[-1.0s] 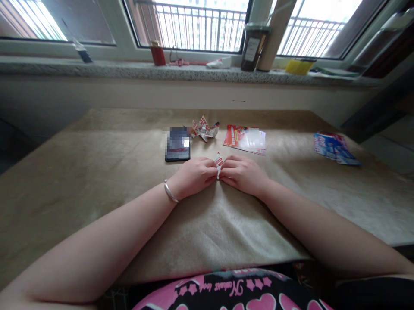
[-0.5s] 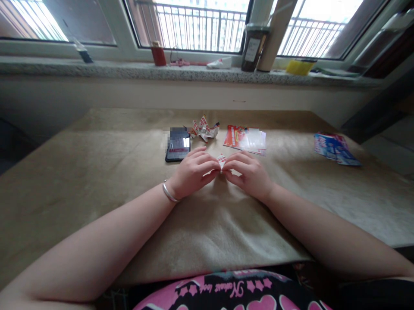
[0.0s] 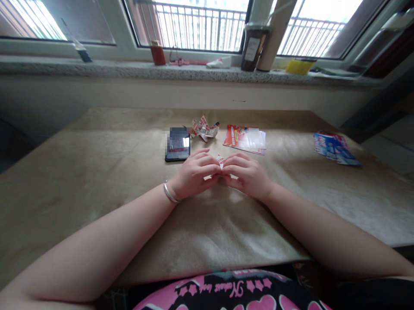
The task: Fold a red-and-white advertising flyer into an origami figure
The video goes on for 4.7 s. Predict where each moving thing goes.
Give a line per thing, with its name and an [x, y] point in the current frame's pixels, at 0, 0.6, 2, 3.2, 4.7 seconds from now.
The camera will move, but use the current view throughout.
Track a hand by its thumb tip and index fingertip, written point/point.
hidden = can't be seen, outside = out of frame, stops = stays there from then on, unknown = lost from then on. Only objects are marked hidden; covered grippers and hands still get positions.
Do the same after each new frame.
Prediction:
left hand: [218, 174]/[221, 175] [219, 172]/[220, 172] [213, 180]/[219, 179] [210, 182]/[216, 173] [210, 188]/[223, 183]
right hand: [225, 176]/[220, 176] [225, 174]/[222, 173] [224, 180]/[217, 182] [231, 177]/[222, 181] [221, 174]/[216, 169]

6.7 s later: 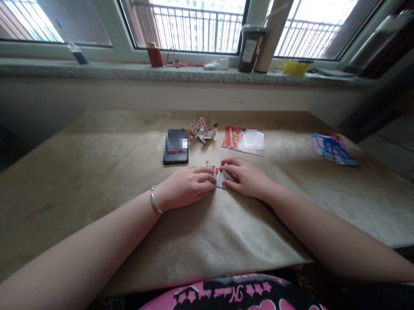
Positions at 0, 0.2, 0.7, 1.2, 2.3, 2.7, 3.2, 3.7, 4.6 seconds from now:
left hand: [209, 189]/[217, 188] [209, 184]/[215, 181] [210, 183]/[211, 181] [208, 177]/[207, 178] [206, 178]/[213, 170] [212, 180]/[208, 182] [199, 179]/[197, 181] [201, 178]/[198, 180] [207, 175]/[207, 180]
right hand: [223, 182]/[219, 171] [224, 179]/[217, 171] [221, 187]/[221, 184] [223, 179]/[224, 181] [222, 177]/[219, 172] [217, 179]/[217, 181] [227, 178]/[226, 179] [226, 177]/[227, 179] [222, 179]/[221, 178]

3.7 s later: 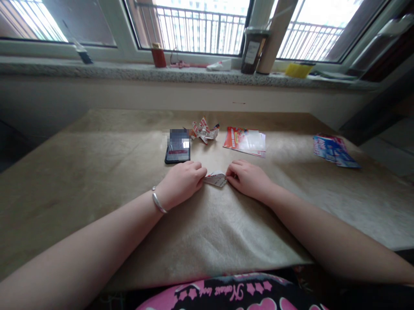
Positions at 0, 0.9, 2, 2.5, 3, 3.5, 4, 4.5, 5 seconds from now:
left hand: [203, 178]/[201, 179] [210, 175]/[209, 179] [205, 178]/[208, 179] [207, 187]/[220, 181] [207, 188]/[220, 182] [210, 187]/[220, 177] [212, 186]/[221, 179] [209, 184]/[220, 179] [215, 193]/[227, 185]
right hand: [228, 177]/[229, 179] [225, 178]/[224, 177] [223, 176]/[223, 178] [232, 175]/[224, 180] [231, 172]/[226, 173] [225, 181]/[226, 175] [225, 178]/[218, 178] [224, 172]/[215, 167] [225, 170]/[216, 160]

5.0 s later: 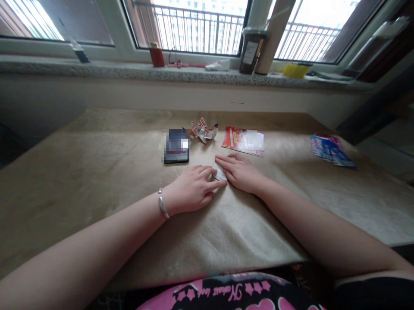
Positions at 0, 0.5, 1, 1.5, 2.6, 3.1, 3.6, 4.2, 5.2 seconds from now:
left hand: [214, 193]/[226, 185] [210, 188]/[221, 181] [207, 185]/[217, 179] [211, 180]/[215, 177] [209, 173]/[210, 168] [208, 173]/[214, 171] [210, 175]/[217, 175] [208, 177]/[212, 177] [212, 183]/[217, 180]
right hand: [224, 170]/[215, 160] [226, 170]/[221, 164] [230, 171]/[225, 166] [225, 174]/[225, 168] [221, 174]/[221, 169] [220, 172]/[219, 173] [224, 174]/[216, 175] [228, 174]/[223, 178] [222, 182]/[219, 174]

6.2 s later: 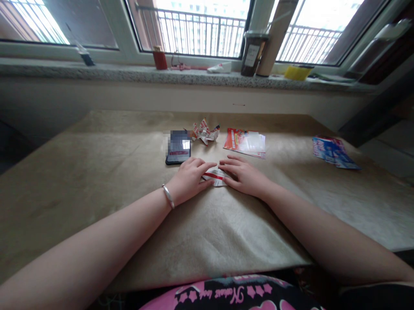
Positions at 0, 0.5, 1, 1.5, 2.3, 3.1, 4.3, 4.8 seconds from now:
red-and-white folded paper flyer: [216, 177] [218, 180] [218, 177] [220, 176] [223, 179] [221, 186] [216, 184] [217, 183]
left hand: [213, 180]/[216, 167] [214, 186]/[221, 172] [213, 177]/[217, 174] [211, 175]/[216, 177] [212, 184]/[220, 187] [210, 180]/[215, 183] [214, 182]/[213, 171] [212, 182]/[213, 171]
right hand: [224, 180]/[218, 169] [224, 184]/[220, 174] [226, 179]/[224, 176] [229, 179]/[225, 179] [226, 181]/[221, 180] [224, 184]/[220, 180] [220, 183]/[218, 167] [222, 181]/[221, 172]

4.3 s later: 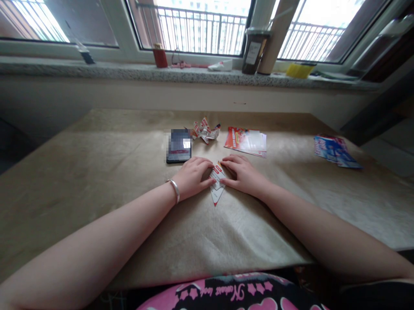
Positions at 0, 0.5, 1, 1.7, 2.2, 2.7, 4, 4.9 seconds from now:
left hand: [215, 180]/[214, 169] [213, 181]/[214, 169] [212, 176]/[214, 173] [212, 177]/[216, 178] [209, 180]/[213, 178] [205, 180]/[209, 180] [207, 176]/[211, 177] [212, 179]/[215, 179]
right hand: [221, 181]/[219, 165] [223, 180]/[222, 171] [222, 175]/[221, 174] [224, 177]/[219, 177] [223, 181]/[220, 180] [228, 179]/[225, 180] [215, 191]/[217, 171] [226, 179]/[221, 178]

